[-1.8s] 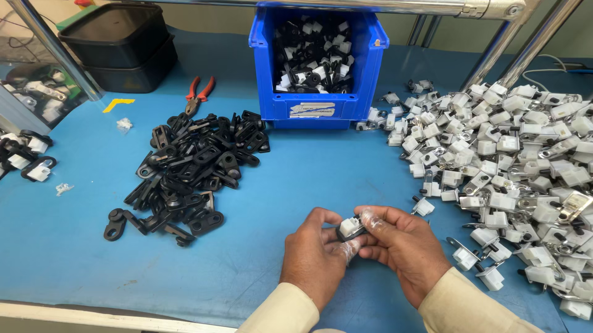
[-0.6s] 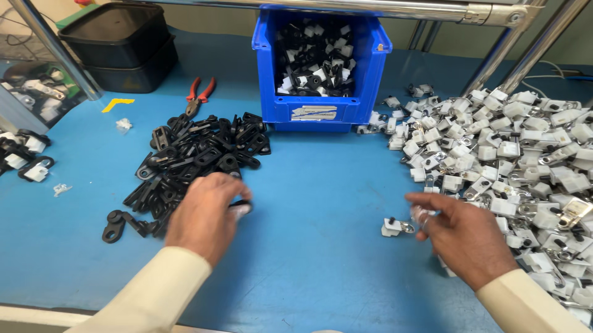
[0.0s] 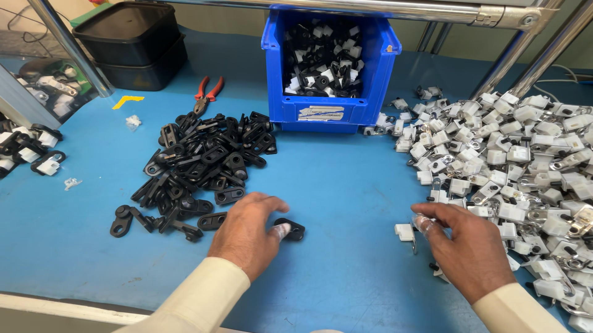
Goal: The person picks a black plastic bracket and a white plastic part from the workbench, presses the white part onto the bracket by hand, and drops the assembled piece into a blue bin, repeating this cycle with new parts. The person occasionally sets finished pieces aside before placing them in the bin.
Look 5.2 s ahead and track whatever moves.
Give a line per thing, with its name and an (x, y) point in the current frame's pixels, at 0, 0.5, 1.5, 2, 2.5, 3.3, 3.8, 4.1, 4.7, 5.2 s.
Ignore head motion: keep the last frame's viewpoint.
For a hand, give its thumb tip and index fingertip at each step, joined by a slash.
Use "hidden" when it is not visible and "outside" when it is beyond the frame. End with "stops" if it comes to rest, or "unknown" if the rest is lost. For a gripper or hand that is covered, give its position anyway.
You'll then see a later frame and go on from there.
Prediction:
black plastic bracket: (290, 229) (294, 240) (338, 252) (362, 248) (350, 242) (363, 246) (359, 231) (357, 218) (346, 222) (351, 238)
white plastic part with metal tab: (406, 232) (393, 237) (389, 230) (368, 232) (363, 241) (366, 229) (364, 218) (364, 210) (349, 217) (350, 235)
left hand: (285, 227)/(287, 206) (301, 228)/(288, 227) (332, 240)/(323, 242) (345, 240)/(342, 240) (343, 229)/(347, 242) (367, 240)/(349, 257) (354, 225)/(355, 238) (362, 227)/(356, 205) (353, 231)/(345, 206) (355, 247)/(352, 226)
right hand: (419, 222)/(414, 210) (387, 240)/(385, 218) (380, 231)/(390, 214) (365, 241)/(370, 219) (360, 250)/(361, 227) (369, 233)/(360, 222) (369, 226)/(363, 210) (369, 216)/(367, 193) (362, 205)/(358, 220) (357, 225)/(357, 234)

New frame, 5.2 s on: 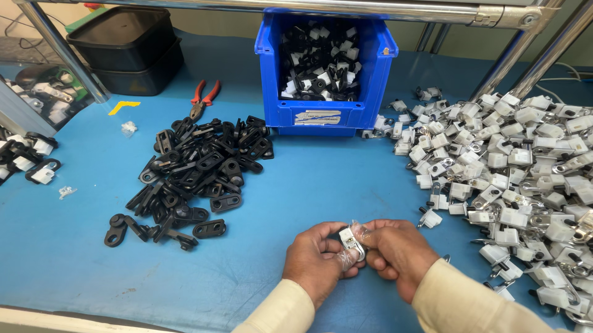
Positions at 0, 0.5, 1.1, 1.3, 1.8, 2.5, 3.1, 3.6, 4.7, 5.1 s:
black plastic bracket: (350, 242) (348, 239) (342, 234) (335, 233) (354, 233) (351, 236) (351, 230) (344, 227) (357, 242) (353, 238)
white plastic part with metal tab: (349, 240) (348, 237) (339, 232) (334, 231) (353, 233) (354, 236) (352, 227) (344, 224) (359, 240) (353, 237)
left hand: (355, 251)/(351, 230) (356, 247)/(350, 220) (348, 237)/(337, 224) (348, 234)/(334, 225) (348, 232)/(348, 234) (354, 242)/(354, 241) (352, 232)/(352, 237) (344, 230)/(347, 232) (357, 245)/(356, 249) (349, 239)/(351, 248)
right hand: (357, 229)/(357, 238) (362, 239)/(358, 244) (364, 225)/(355, 240) (357, 232)/(351, 241) (363, 215)/(365, 222) (363, 220)/(358, 231) (363, 226)/(357, 231) (357, 242)/(350, 229) (365, 226)/(362, 236) (374, 234)/(366, 228)

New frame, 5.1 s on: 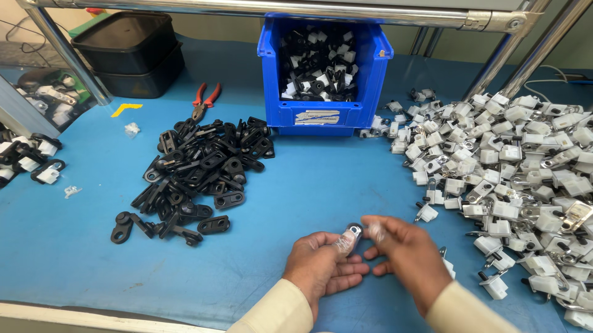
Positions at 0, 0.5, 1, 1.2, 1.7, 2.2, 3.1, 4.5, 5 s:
black plastic bracket: (352, 235) (353, 234) (356, 234) (360, 236) (353, 272) hidden hidden hidden hidden
white plastic part with metal tab: (352, 234) (354, 232) (357, 233) (360, 237) (353, 269) hidden hidden hidden hidden
black plastic bracket: (214, 225) (214, 225) (214, 225) (214, 225) (214, 225) (224, 223) (316, 226) (345, 242) (332, 235)
white plastic part with metal tab: (427, 214) (427, 214) (427, 214) (427, 214) (427, 214) (427, 214) (354, 221) (349, 226) (343, 231)
left hand: (349, 236)/(351, 245) (350, 236)/(351, 242) (355, 234)/(355, 240) (370, 256)/(351, 225) (337, 275)/(340, 270) (220, 233)/(226, 208) (333, 234)/(311, 223) (329, 239)/(322, 239) (330, 229)/(329, 243)
right hand: (373, 231)/(364, 226) (369, 237)/(367, 239) (369, 247)/(366, 223) (373, 235)/(363, 219) (362, 262)/(350, 256) (428, 190)/(424, 179) (355, 225)/(352, 203) (349, 235)/(353, 218) (345, 241)/(344, 222)

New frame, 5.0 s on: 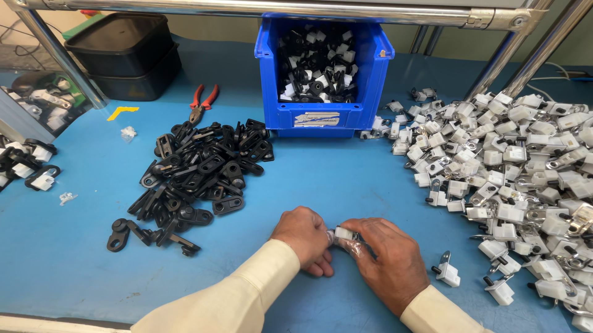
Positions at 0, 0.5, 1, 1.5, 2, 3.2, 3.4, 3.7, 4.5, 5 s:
black plastic bracket: (334, 239) (348, 243) (342, 239) (343, 228) (341, 222) (341, 239) (339, 236) (338, 232) (332, 230) (349, 222)
white plastic part with metal tab: (345, 235) (344, 226) (346, 224) (346, 217) (348, 218) (341, 235) (337, 232) (338, 231) (332, 227) (348, 222)
left hand: (331, 232)/(330, 246) (337, 226)/(325, 238) (335, 232)/(330, 246) (332, 225)/(335, 230) (347, 232)/(344, 212) (346, 249)/(341, 229) (344, 245)/(339, 221) (346, 240)/(338, 218) (345, 230)/(330, 226) (340, 225)/(343, 226)
right hand: (347, 244)/(345, 225) (345, 232)/(342, 214) (348, 229)/(340, 217) (348, 222)/(346, 205) (354, 224)/(348, 206) (355, 231)/(347, 232) (359, 238)/(351, 240) (354, 233)/(349, 234) (353, 229)/(348, 234) (368, 204)/(356, 211)

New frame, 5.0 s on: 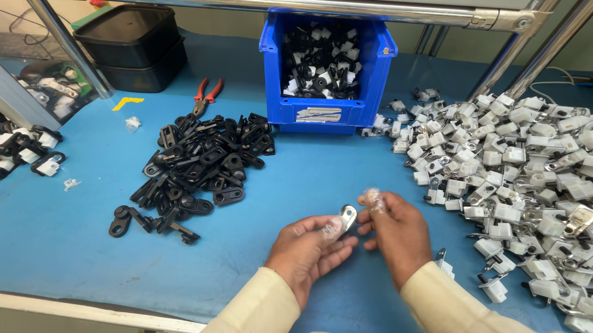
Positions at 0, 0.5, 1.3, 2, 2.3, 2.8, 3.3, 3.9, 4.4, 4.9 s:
black plastic bracket: (347, 217) (343, 219) (340, 228) (356, 233) (357, 235) (345, 253) hidden hidden hidden hidden
white plastic part with metal tab: (347, 218) (343, 217) (339, 226) (356, 231) (358, 232) (343, 250) (329, 78) stops
black plastic bracket: (228, 195) (228, 195) (228, 195) (228, 195) (228, 195) (228, 195) (231, 187) (302, 222) (301, 227) (307, 230)
white plastic part with metal tab: (445, 267) (445, 267) (445, 267) (445, 267) (445, 267) (445, 267) (445, 267) (445, 267) (363, 180) (370, 179)
left hand: (338, 221)/(342, 222) (342, 225)/(343, 223) (338, 227)/(340, 235) (355, 238)/(349, 239) (358, 233)/(352, 238) (330, 268)/(331, 254) (234, 210)/(223, 186) (301, 225)/(298, 216) (297, 220)/(293, 214) (303, 223)/(298, 213)
right hand: (367, 202)/(355, 209) (363, 213)/(354, 222) (359, 232)/(351, 223) (364, 210)/(360, 222) (366, 233)/(356, 221) (352, 227)/(345, 228) (440, 226)/(441, 213) (394, 221)/(393, 197) (366, 187)/(366, 172) (368, 184)/(376, 165)

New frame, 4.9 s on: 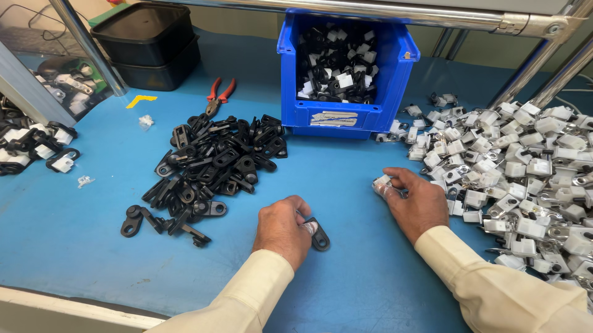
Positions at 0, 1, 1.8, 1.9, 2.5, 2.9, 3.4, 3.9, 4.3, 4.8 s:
black plastic bracket: (318, 236) (353, 246) (352, 247) (351, 245) (347, 241) (345, 241) (341, 224) (343, 232) stops
white plastic part with metal tab: (383, 185) (359, 231) (348, 232) (348, 230) (350, 227) (349, 226) (348, 224) (347, 225) (349, 226) (350, 230)
left hand: (312, 227)/(308, 217) (340, 239)/(329, 234) (339, 228)/(333, 237) (347, 233)/(333, 241) (337, 238)/(334, 249) (347, 239)/(335, 248) (333, 228)/(332, 241) (342, 242)/(330, 223) (341, 243)/(342, 221) (346, 250)/(344, 221)
right hand: (380, 189)/(388, 171) (359, 238)/(361, 223) (347, 235)/(347, 220) (353, 233)/(347, 218) (349, 228)/(347, 219) (354, 228)/(344, 217) (354, 231)/(346, 213) (350, 231)/(343, 209) (351, 228)/(347, 217) (349, 225)/(352, 223)

